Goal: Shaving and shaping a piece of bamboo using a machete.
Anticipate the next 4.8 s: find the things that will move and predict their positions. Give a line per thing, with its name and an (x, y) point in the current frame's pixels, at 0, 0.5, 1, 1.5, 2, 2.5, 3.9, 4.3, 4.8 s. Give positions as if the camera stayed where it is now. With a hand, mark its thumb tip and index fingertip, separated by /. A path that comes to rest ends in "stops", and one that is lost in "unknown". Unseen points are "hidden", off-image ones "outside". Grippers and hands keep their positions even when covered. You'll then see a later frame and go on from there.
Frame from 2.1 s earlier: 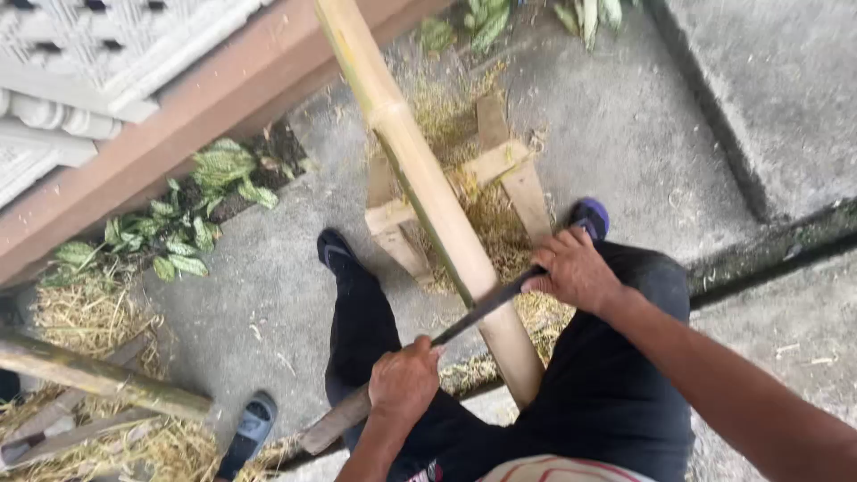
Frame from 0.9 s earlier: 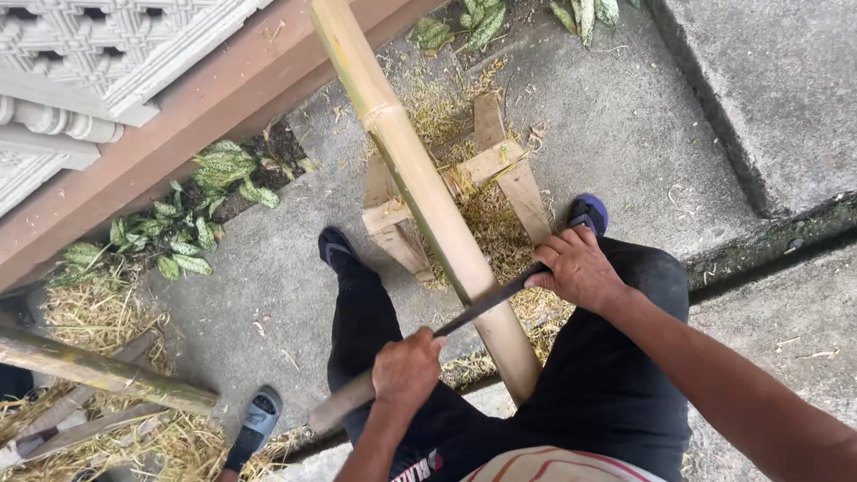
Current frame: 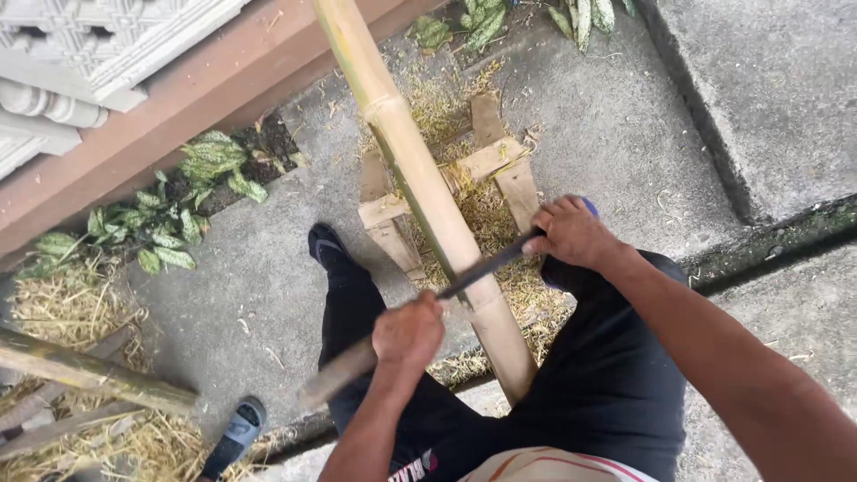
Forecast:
machete with wooden handle: (457, 287) (454, 265) (466, 313) (407, 209) (429, 329) (386, 271) (409, 179) (406, 185) (394, 144)
left hand: (446, 304)/(431, 311) (429, 283)/(412, 288) (447, 327)/(431, 333) (391, 248)/(380, 254) (405, 351)/(387, 354) (372, 302)/(357, 308) (384, 217)/(378, 201) (352, 223)/(324, 204) (339, 156)/(315, 163)
right hand: (524, 254)/(537, 230) (517, 237)/(537, 214) (542, 276)/(556, 248) (459, 284)/(487, 242) (550, 262)/(546, 255) (534, 254)/(529, 251) (459, 167)/(437, 124) (508, 138)/(494, 115) (481, 71)/(490, 78)

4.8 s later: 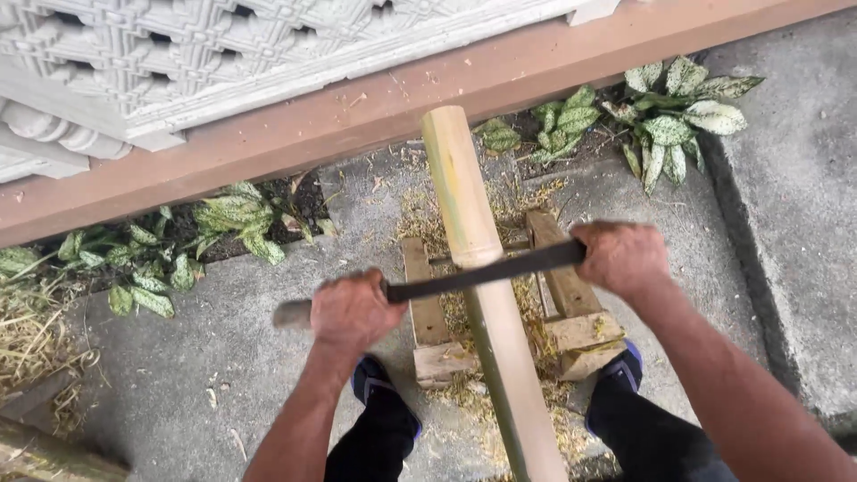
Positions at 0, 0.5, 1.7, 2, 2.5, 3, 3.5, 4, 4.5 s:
machete with wooden handle: (469, 278) (473, 273) (465, 250) (465, 244) (384, 271) (401, 336) (388, 353) (430, 382) (424, 333)
partly shaved bamboo pole: (506, 355) (506, 355) (506, 355) (506, 355) (509, 321) (527, 347) (528, 361) (549, 377) (554, 347)
left hand: (406, 279)/(374, 278) (405, 285)/(381, 282) (412, 263)/(386, 265) (406, 264)/(392, 272) (418, 391)/(407, 391) (449, 431)/(441, 432) (419, 429)/(426, 437) (443, 439)/(448, 440) (445, 406)/(453, 408)
right hand: (578, 228)/(581, 232) (582, 226)/(595, 236) (580, 232)/(577, 234) (574, 220)/(567, 197) (509, 465)/(558, 408) outside/(550, 428) (535, 475)/(545, 415) (541, 472)/(579, 413) outside/(572, 428)

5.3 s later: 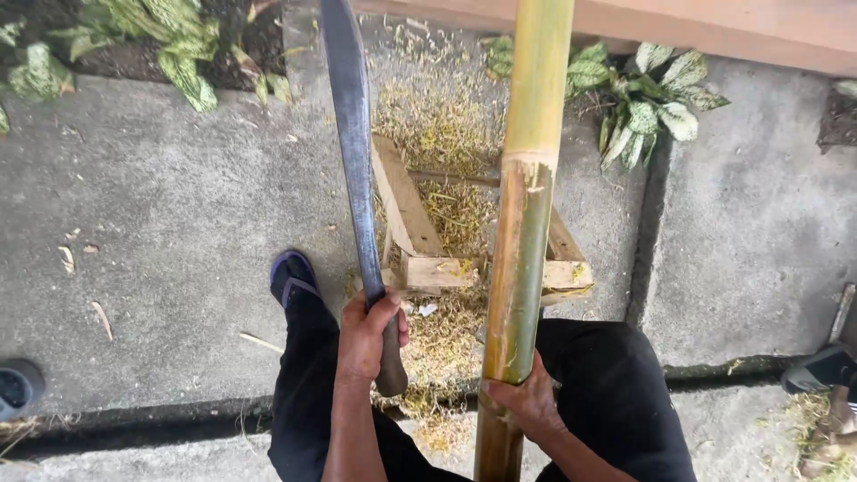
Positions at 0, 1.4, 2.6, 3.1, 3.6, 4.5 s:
machete with wooden handle: (360, 201) (463, 249) (469, 162) (469, 272) (463, 405) (455, 165)
partly shaved bamboo pole: (517, 268) (488, 275) stops
left hand: (396, 294)/(396, 297) (451, 272)/(428, 276) (468, 171)/(416, 177) (459, 286)/(411, 294) (458, 418)/(418, 426) (440, 174)/(392, 183)
right hand: (489, 380)/(502, 345) (549, 213)/(556, 155) (545, 171)/(566, 152) (543, 272)/(561, 250) (540, 395)/(560, 373) (538, 173)/(565, 154)

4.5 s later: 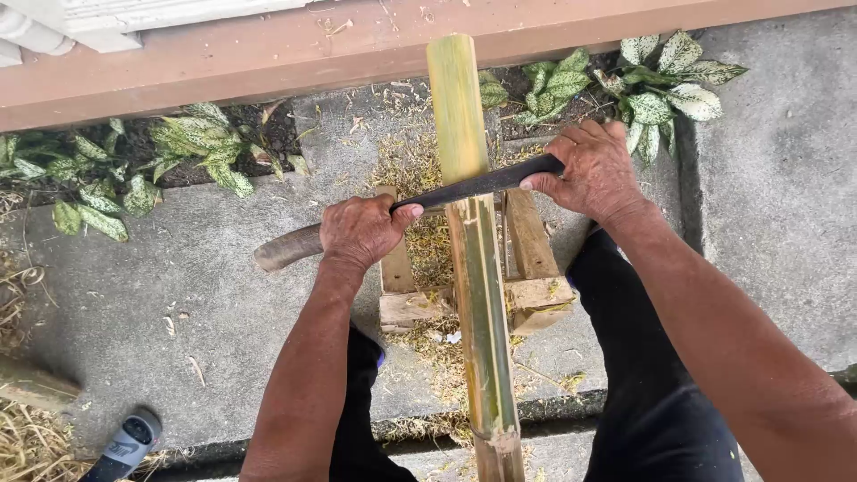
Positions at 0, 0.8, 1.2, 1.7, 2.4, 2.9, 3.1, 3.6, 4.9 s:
machete with wooden handle: (439, 197) (463, 403) (452, 309) (439, 196) (454, 304) (436, 189) (435, 233) (444, 353) (416, 300)
left hand: (422, 209)/(391, 221) (444, 411)/(411, 415) (427, 329)/(399, 325) (423, 207)/(388, 213) (425, 319)/(391, 333) (412, 205)/(387, 214) (412, 248)/(381, 256) (419, 367)/(385, 371) (386, 315)/(358, 324)
right hand: (522, 191)/(554, 165) (543, 394)/(566, 370) (531, 304)/(547, 269) (525, 190)/(549, 163) (533, 298)/(554, 272) (510, 179)/(533, 146) (510, 228)/(530, 198) (514, 358)/(535, 330) (497, 287)/(514, 266)

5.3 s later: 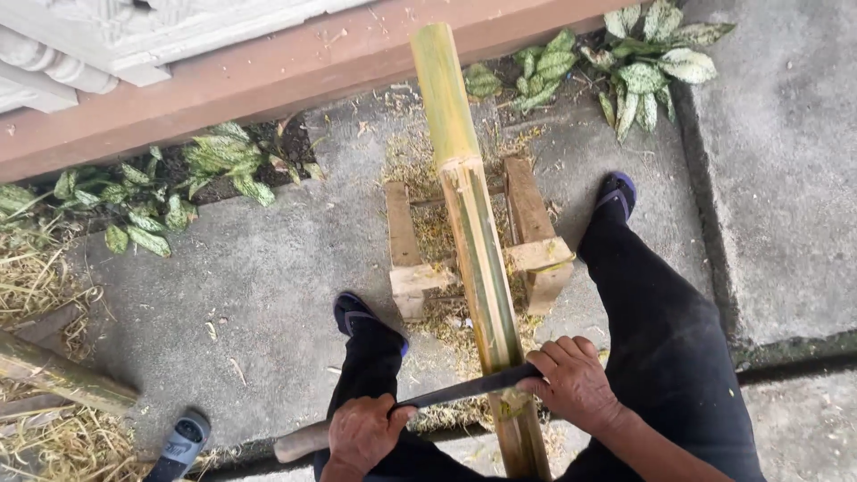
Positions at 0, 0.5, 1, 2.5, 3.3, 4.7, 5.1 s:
machete with wooden handle: (442, 395) (399, 204) (429, 318) (437, 410) (394, 219) (420, 385) (445, 427)
left hand: (414, 408)/(385, 415) (377, 222)/(351, 239) (408, 335)/(378, 350) (420, 421)/(391, 428) (377, 235)/(349, 254) (407, 398)/(383, 411) (425, 447)/(399, 445)
right hand: (520, 385)/(533, 359) (478, 177)/(487, 153) (508, 294)/(519, 273) (521, 393)/(532, 370) (471, 192)/(484, 171) (508, 350)/(519, 328) (539, 398)/(537, 368)

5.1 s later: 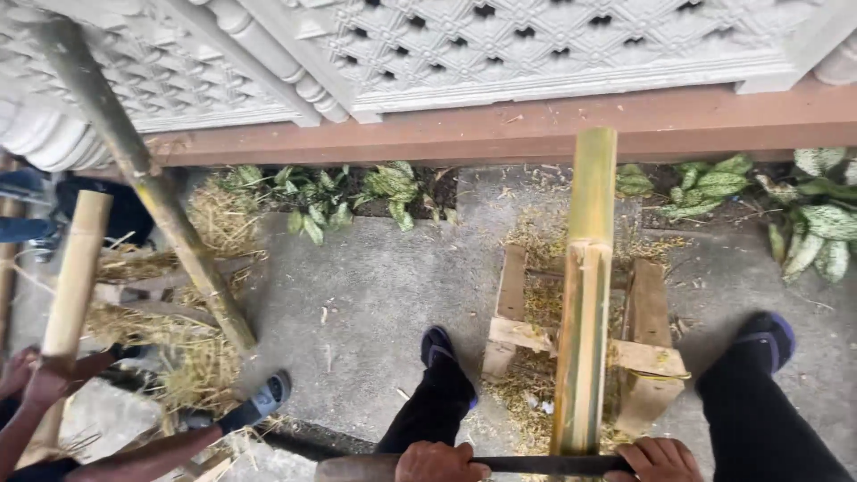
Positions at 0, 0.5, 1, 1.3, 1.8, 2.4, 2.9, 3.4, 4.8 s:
machete with wooden handle: (506, 465) (488, 237) (492, 311) (507, 397) (501, 330) (497, 316) (501, 398) (494, 377) (412, 372)
partly shaved bamboo pole: (583, 348) (583, 348) (583, 348) (583, 348) (583, 348) (583, 348) (583, 348) (583, 348) (585, 321)
left hand: (485, 474)/(459, 464) (474, 240)/(450, 251) (478, 319)/(453, 326) (491, 406)/(465, 408) (483, 340)/(459, 346) (478, 326)/(455, 333) (481, 397)/(454, 398) (479, 389)/(455, 389) (426, 412)/(428, 433)
right hand: (615, 472)/(618, 439) (578, 230)/(594, 215) (586, 297)/(601, 275) (602, 389)/(612, 362) (594, 320)/(613, 300) (587, 307)/(609, 288) (597, 398)/(615, 376) (594, 392)/(617, 372) (584, 410)/(580, 402)

